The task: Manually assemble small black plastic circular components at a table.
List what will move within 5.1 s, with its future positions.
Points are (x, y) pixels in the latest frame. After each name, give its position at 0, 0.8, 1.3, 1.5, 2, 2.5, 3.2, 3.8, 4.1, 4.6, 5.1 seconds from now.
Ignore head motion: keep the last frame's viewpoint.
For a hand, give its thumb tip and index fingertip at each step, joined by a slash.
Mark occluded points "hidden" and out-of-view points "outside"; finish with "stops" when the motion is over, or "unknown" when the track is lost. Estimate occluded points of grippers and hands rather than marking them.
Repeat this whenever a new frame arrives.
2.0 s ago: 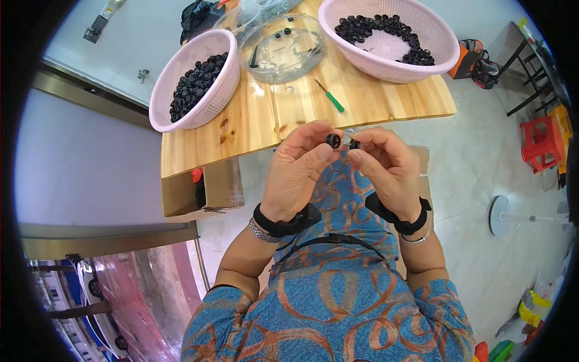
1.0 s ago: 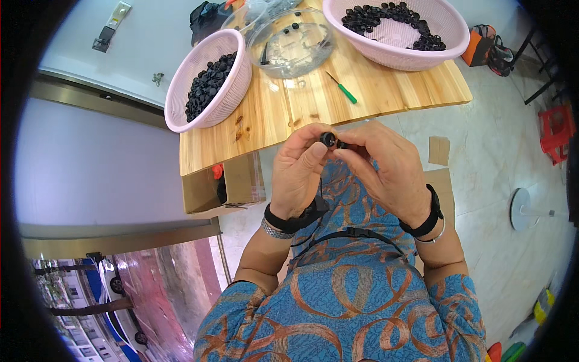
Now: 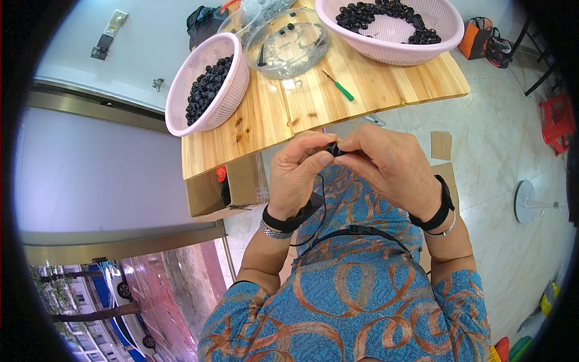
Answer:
black plastic round cap: (332, 148) (340, 170) (340, 164) (343, 159) (345, 158) (190, 99) hidden hidden hidden hidden hidden
small black plastic insert: hidden hidden hidden hidden hidden hidden hidden hidden hidden (222, 26) (270, 170)
left hand: (327, 157)/(327, 137) (334, 178)/(338, 163) (328, 168)/(336, 153) (329, 162)/(332, 150) (332, 155)/(332, 154) (190, 107)/(186, 94) (232, 27)/(232, 24) (245, 37)/(244, 39) (247, 30)/(250, 27) (214, 30)/(223, 23) (265, 175)/(268, 164)
right hand: (346, 162)/(354, 146) (347, 185)/(356, 158) (345, 183)/(353, 158) (345, 179)/(351, 155) (345, 173)/(349, 151) (377, 159)/(368, 121) (392, 150)/(388, 124) (398, 145)/(395, 125) (394, 151)/(391, 131) (336, 104)/(331, 84) (294, 58)/(295, 53)

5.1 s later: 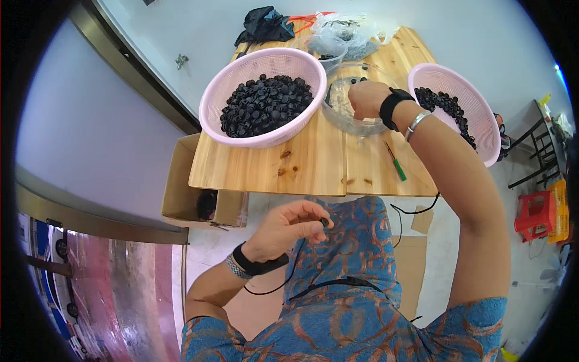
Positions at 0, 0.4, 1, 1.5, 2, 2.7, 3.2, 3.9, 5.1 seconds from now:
small black plastic insert: (324, 222) (307, 214) (334, 172) (364, 187) (370, 190) (425, 189) (456, 203) (470, 211) (479, 205)
tiny metal spring: hidden hidden (351, 164) (368, 186) (372, 190) (424, 188) (455, 202) (469, 211) (479, 204)
left hand: (317, 225)/(322, 215) (300, 218)/(305, 209) (330, 182)/(332, 165) (362, 197)/(359, 181) (364, 197)/(366, 185) (418, 192)/(424, 184) (451, 205)/(452, 197) (462, 168)/(464, 163) (465, 151)/(467, 140)
right hand: (360, 113)/(362, 109) (363, 109)/(363, 108) (363, 162)/(356, 160) (382, 190)/(382, 186) (393, 198)/(392, 181) (425, 200)/(433, 188) (450, 210)/(459, 196) (464, 217)/(475, 206) (479, 211)/(482, 200)

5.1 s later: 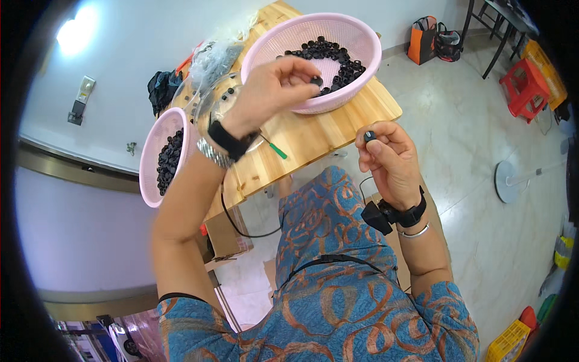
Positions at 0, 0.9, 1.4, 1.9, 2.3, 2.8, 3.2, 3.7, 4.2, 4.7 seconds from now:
small black plastic insert: (369, 137) (310, 172) (312, 171) (292, 180) (281, 187) (282, 185) (286, 184) stops
black plastic round cap: (316, 82) (291, 166) (301, 174) (275, 176) (275, 179) (277, 179) (281, 177) stops
tiny metal spring: (368, 136) (307, 173) (296, 177) (285, 181) hidden hidden hidden hidden hidden hidden
left hand: (314, 92)/(315, 79) (289, 178)/(289, 155) (295, 182)/(297, 162) (264, 183)/(273, 165) (263, 185)/(273, 167) (267, 184)/(275, 166) (272, 182)/(278, 165) (278, 188)/(279, 169) (265, 183)/(278, 164) (271, 181)/(281, 164)
right hand: (373, 144)/(370, 128) (313, 181)/(312, 165) (314, 179)/(315, 164) (298, 187)/(296, 170) (283, 195)/(284, 182) (287, 194)/(290, 180) (292, 193)/(295, 180) (292, 195)/(297, 183) (292, 193)/(298, 185) (295, 192)/(302, 183)

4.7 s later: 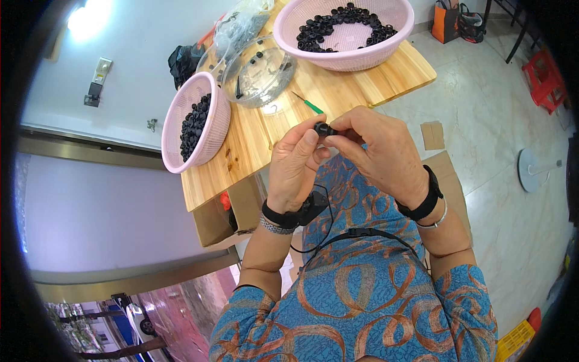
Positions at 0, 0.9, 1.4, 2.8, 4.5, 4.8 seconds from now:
black plastic round cap: (322, 129) (330, 137) (334, 147) (334, 155) hidden hidden
left hand: (309, 132)/(320, 116) (326, 145)/(328, 127) (329, 154)/(335, 141) (320, 151)/(338, 148) (223, 71)/(225, 67) (223, 67)/(222, 67)
right hand: (338, 141)/(345, 131) (345, 149)/(352, 139) (340, 159)/(352, 145) (339, 170)/(338, 146) (345, 122)/(349, 113) (343, 123)/(348, 114)

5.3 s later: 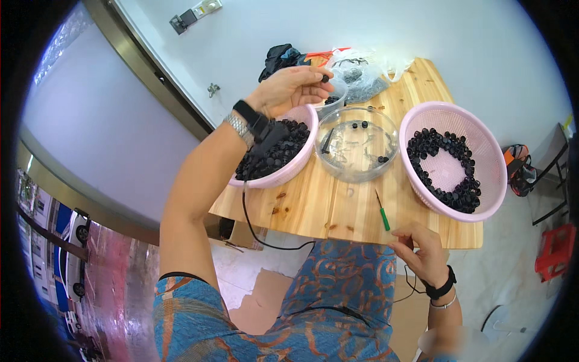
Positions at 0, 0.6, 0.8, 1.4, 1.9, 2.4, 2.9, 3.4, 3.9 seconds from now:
small black plastic insert: (325, 78) (293, 211) (298, 239) (296, 233) (302, 239) (308, 211) (330, 227) (338, 232) (342, 232)
tiny metal spring: hidden hidden hidden hidden hidden (327, 203) (333, 227) (341, 233) (344, 233)
left hand: (318, 75)/(329, 78) (283, 212)/(298, 202) (287, 238)/(300, 231) (286, 234)/(298, 228) (293, 240)/(304, 233) (298, 216)/(308, 203) (325, 232)/(332, 218) (335, 239)/(341, 226) (333, 237)/(340, 226)
right hand: (393, 245)/(399, 236) (350, 151)/(357, 146) (349, 160)/(356, 154) (355, 156)/(353, 152) (353, 145)/(352, 146) (332, 204)/(332, 204) (347, 235)/(348, 231) (353, 244)/(355, 239) (354, 239)/(354, 230)

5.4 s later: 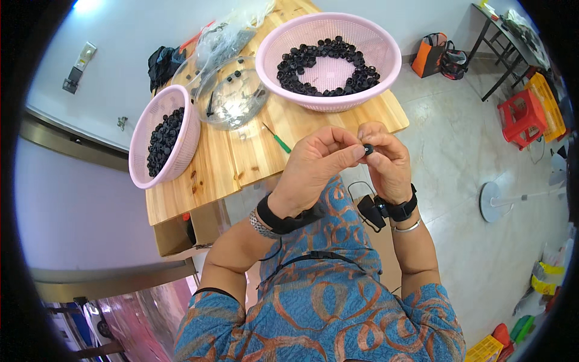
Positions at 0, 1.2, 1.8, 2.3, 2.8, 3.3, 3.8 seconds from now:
small black plastic insert: (367, 149) (393, 156) (366, 143) (329, 169) (320, 173) (319, 175) (313, 177)
black plastic round cap: hidden (323, 57) (326, 113) (314, 158) (309, 160) (314, 167) (309, 172)
tiny metal spring: (365, 149) (391, 155) (361, 143) (322, 169) (315, 173) hidden hidden
left hand: (355, 148)/(358, 142) (320, 58)/(327, 53) (319, 118)/(330, 99) (307, 170)/(310, 146) (296, 166)/(306, 148) (305, 174)/(310, 154) (300, 181)/(304, 160)
right hand: (369, 160)/(367, 142) (396, 163)/(394, 152) (365, 155)/(369, 135) (329, 179)/(332, 161) (321, 181)/(324, 166) (322, 183)/(327, 172) (319, 186)/(323, 174)

